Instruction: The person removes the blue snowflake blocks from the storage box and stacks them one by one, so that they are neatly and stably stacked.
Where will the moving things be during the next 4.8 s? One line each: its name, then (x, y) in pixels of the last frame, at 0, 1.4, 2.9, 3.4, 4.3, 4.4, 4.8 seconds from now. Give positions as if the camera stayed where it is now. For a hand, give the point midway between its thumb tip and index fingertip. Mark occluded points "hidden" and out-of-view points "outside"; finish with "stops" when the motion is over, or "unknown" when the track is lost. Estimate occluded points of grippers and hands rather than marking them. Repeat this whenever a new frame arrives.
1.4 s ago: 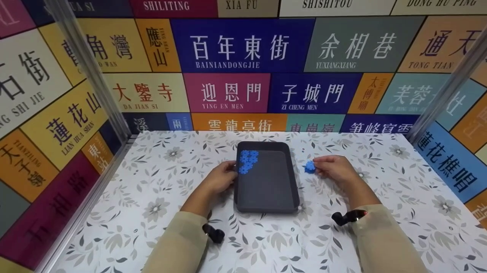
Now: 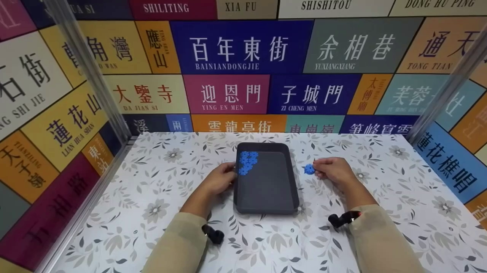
right hand: (318, 161) (288, 146) (262, 143) (261, 147) stops

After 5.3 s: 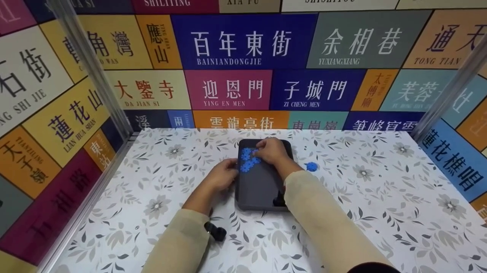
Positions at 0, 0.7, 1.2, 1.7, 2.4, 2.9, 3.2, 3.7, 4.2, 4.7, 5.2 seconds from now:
blue snowflake block: (254, 152) (257, 143) (265, 135) (294, 139) (314, 157) (313, 162) (312, 164) stops
right hand: (260, 147) (261, 140) (271, 127) (303, 134) (323, 151) (322, 157) (321, 158) (321, 159) (321, 157) (309, 153) (299, 151)

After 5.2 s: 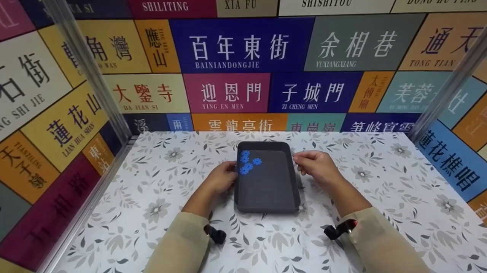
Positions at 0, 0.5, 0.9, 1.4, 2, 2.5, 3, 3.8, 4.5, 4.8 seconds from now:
blue snowflake block: (257, 162) (257, 162) (257, 162) (257, 162) (257, 162) (257, 162) (256, 161) (256, 159) (255, 150) (255, 144)
right hand: (297, 153) (280, 148) (272, 139) (263, 142) (263, 147) (261, 153) (261, 157) (263, 152) (261, 142) (262, 136)

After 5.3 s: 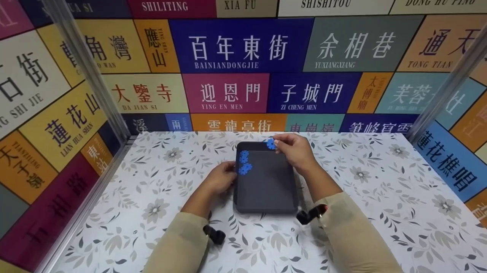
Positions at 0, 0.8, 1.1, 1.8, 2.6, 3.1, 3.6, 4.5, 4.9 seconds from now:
blue snowflake block: (271, 143) (308, 155) (312, 160) (311, 166) stops
right hand: (279, 136) (316, 148) (320, 153) (319, 157) (317, 158) (314, 154) (300, 153) (275, 142) (262, 139)

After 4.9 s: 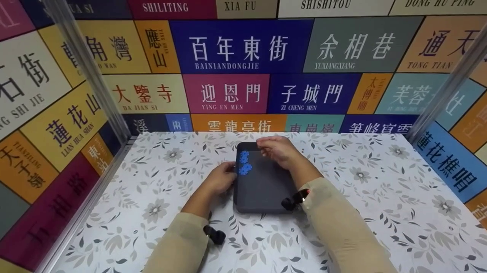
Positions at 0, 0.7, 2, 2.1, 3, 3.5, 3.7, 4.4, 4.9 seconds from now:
blue snowflake block: (243, 171) (243, 171) (242, 170) (243, 170) (246, 159) (254, 136) (265, 130) (302, 147) (312, 159)
right hand: (262, 139) (261, 140) (248, 167) (248, 167) (253, 151) (263, 131) (275, 126) (309, 143) (319, 156)

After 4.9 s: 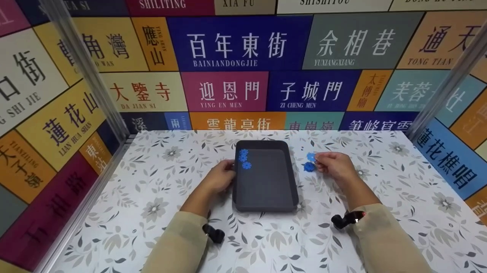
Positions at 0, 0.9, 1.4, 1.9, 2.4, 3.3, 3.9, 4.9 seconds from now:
right hand: (319, 154) (318, 159) (317, 159) (318, 157) (305, 151) (268, 141) (253, 132) (251, 154)

